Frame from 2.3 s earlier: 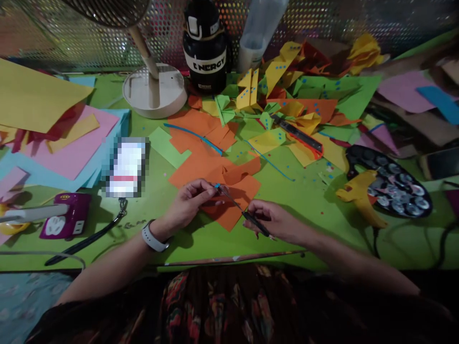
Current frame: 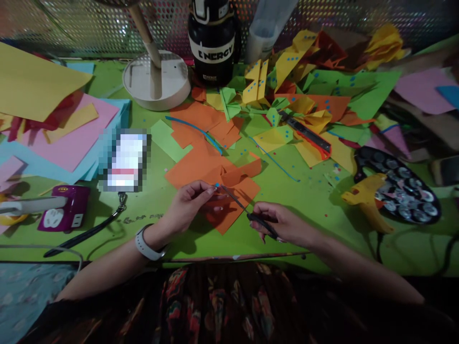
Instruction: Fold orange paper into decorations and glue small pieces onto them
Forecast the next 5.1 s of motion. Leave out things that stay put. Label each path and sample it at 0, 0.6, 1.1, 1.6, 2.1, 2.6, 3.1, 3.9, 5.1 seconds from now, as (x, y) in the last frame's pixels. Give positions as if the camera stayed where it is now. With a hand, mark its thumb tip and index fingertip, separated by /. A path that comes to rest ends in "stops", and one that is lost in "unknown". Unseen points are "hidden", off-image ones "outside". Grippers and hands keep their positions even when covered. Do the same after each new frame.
left hand: (217, 190)/(213, 194) (219, 193)/(218, 198) (221, 193)/(219, 197) (219, 191)/(220, 194) (221, 191)/(221, 196) (222, 192)/(221, 196) (218, 190)/(219, 194) (222, 196)/(222, 200) (217, 194)/(219, 199)
right hand: (245, 225)/(259, 224) (243, 230)/(255, 226) (242, 231)/(255, 226) (244, 227)/(256, 224) (244, 228)/(257, 224) (244, 226)/(256, 224) (244, 233)/(257, 226) stops

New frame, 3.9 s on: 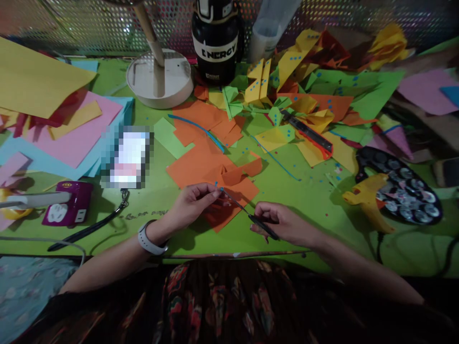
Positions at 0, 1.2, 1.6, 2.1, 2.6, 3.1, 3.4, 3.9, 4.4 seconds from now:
black-handled scissors: (250, 216) (251, 216) (251, 216) (251, 216) (254, 214) (252, 217) (251, 217) (251, 217) (279, 185)
small blue paper scrap: (219, 188) (219, 188) (218, 188) (218, 188) (220, 187) (221, 189) (221, 189) (221, 189) (210, 178)
left hand: (223, 193)/(223, 198) (219, 192)/(221, 196) (222, 194)/(222, 198) (221, 193)/(220, 198) (222, 191)/(225, 196) (223, 192)/(225, 199) (224, 192)/(226, 199) (225, 192)/(225, 199) (210, 178)/(212, 182)
right hand: (247, 232)/(260, 224) (247, 232)/(261, 224) (248, 231)/(261, 223) (248, 231)/(260, 223) (250, 229)/(262, 222) (249, 236)/(262, 224) (247, 235)/(262, 225) (248, 234)/(262, 224) (274, 202)/(280, 198)

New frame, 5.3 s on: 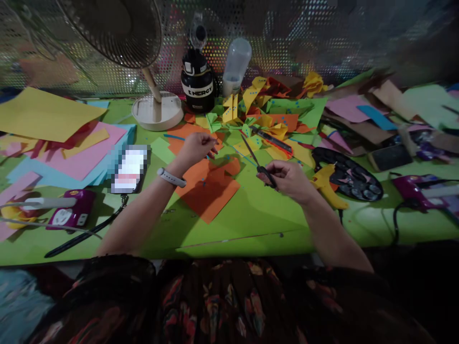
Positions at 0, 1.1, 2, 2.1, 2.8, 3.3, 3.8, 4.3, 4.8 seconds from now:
left hand: (219, 142)/(217, 147) (199, 172)/(197, 177) (193, 171)/(197, 161) (194, 172)/(198, 162) (198, 176)/(202, 161) (199, 175)/(201, 168) (193, 168)/(198, 166) (195, 172)/(198, 170) (176, 159)/(178, 154)
right hand: (255, 179)/(263, 178) (254, 185)/(263, 181) (253, 180)/(262, 180) (253, 178)/(262, 180) (263, 178)/(271, 178) (263, 180)/(269, 178) (246, 181)/(248, 179) (198, 189)/(196, 177) (201, 186)/(206, 187)

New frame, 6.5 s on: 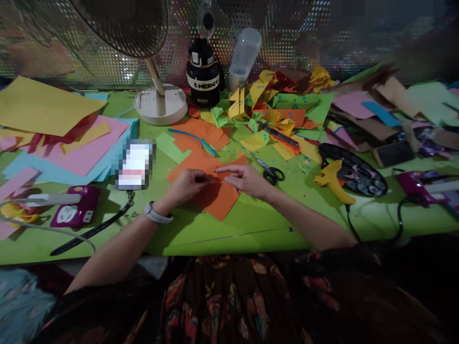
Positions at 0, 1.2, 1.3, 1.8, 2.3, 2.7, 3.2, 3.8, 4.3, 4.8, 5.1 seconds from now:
folded orange paper piece: (237, 162) (237, 162) (237, 162) (237, 162) (237, 162) (237, 162) (237, 162) (237, 162) (237, 162) (237, 162) (223, 164)
left hand: (214, 182)/(210, 185) (204, 165)/(200, 177) (204, 166)/(201, 175) (200, 170)/(201, 169) (205, 170)/(205, 167) (207, 170)/(211, 162) (207, 168)/(209, 162) (205, 170)/(206, 166) (202, 170)/(206, 168) (203, 170)/(207, 167) (206, 171)/(212, 162)
right hand: (224, 180)/(215, 177) (306, 167)/(300, 163) (309, 172)/(304, 167) (338, 177)/(338, 171) (338, 182)/(343, 172) (294, 180)/(291, 170) (324, 174)/(341, 163) (291, 173)/(301, 156) (212, 206)/(210, 181) (213, 200)/(209, 178) (226, 180)/(215, 168)

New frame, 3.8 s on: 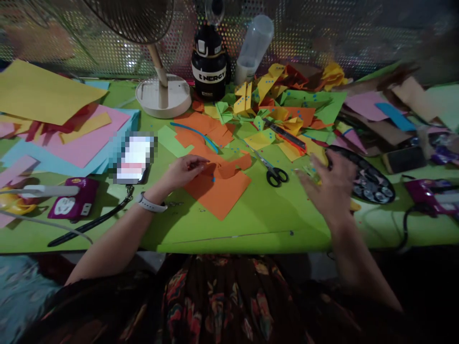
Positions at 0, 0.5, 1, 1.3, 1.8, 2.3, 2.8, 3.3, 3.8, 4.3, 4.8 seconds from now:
folded orange paper piece: (235, 166) (235, 166) (235, 166) (226, 162) (229, 167) (229, 170) (228, 172) (229, 174) (228, 174) (230, 176) (232, 176)
tiny blue paper dot: (214, 180) (211, 179) (211, 178) hidden hidden hidden hidden hidden hidden (227, 173) (229, 175)
left hand: (206, 167)/(208, 163) (203, 167)/(208, 165) (204, 167)/(208, 164) (208, 168)/(214, 159) (216, 178)/(223, 169) (220, 174)/(222, 173) (220, 176)/(221, 176) (217, 179)/(219, 179) (217, 180)/(218, 180) (220, 178)/(218, 179) (224, 178)/(224, 181)
right hand: (295, 174)/(307, 158) (212, 205)/(211, 178) (214, 199)/(210, 176) (228, 179)/(217, 165) (247, 162)/(226, 155) (240, 173)/(224, 162) (235, 181)/(220, 167) (232, 187)/(218, 170) (230, 188)/(218, 172) (235, 175)/(224, 166) (234, 174)/(225, 164)

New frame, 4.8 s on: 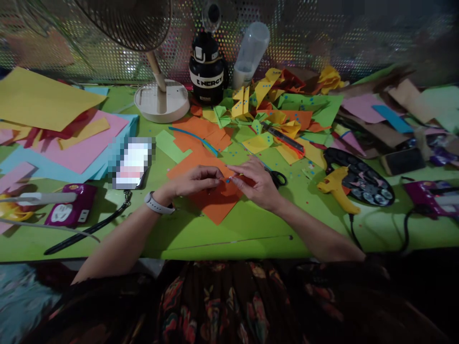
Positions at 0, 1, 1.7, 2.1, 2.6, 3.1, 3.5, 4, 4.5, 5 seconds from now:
yellow hot glue gun: (336, 184) hidden (341, 182) (299, 180) (246, 201) (245, 201) (245, 202) (246, 201) (349, 166) (340, 176)
folded orange paper piece: (229, 183) (238, 180) (239, 184) (237, 177) (239, 175) (240, 176) (241, 176) (241, 177) stops
right hand: (232, 179)/(224, 169) (285, 157)/(279, 143) (340, 190)/(347, 187) (291, 191)/(294, 182) (254, 210)/(246, 199) (251, 211)/(244, 198) (252, 211)/(244, 199) (252, 212)/(244, 199) (330, 178)/(338, 174) (333, 178)/(336, 174)

